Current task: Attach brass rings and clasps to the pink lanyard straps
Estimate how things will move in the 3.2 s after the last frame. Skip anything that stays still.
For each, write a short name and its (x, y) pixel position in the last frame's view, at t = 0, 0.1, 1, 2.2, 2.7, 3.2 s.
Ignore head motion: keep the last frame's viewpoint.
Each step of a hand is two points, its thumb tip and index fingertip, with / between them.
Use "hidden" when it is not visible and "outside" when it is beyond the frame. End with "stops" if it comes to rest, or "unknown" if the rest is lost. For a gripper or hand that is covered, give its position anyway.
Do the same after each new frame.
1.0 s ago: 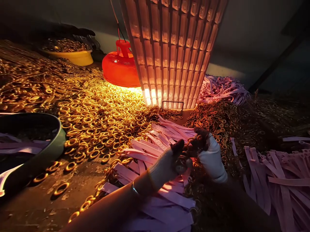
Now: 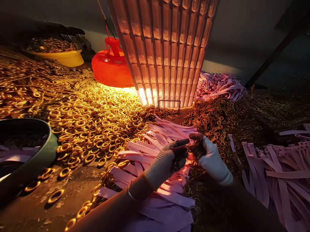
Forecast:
small bunch of brass clasps: (195, 149) (195, 148) (197, 147) (186, 149) (195, 132) (208, 142)
left hand: (186, 148)/(189, 141) (187, 150)/(187, 136) (185, 146)/(185, 136) (185, 145)/(180, 150) (196, 126)/(189, 128) (196, 141)/(195, 138)
right hand: (191, 152)/(188, 138) (192, 147)/(190, 138) (189, 140)/(192, 134) (187, 152)/(186, 150) (192, 134)/(193, 139) (209, 148)/(203, 140)

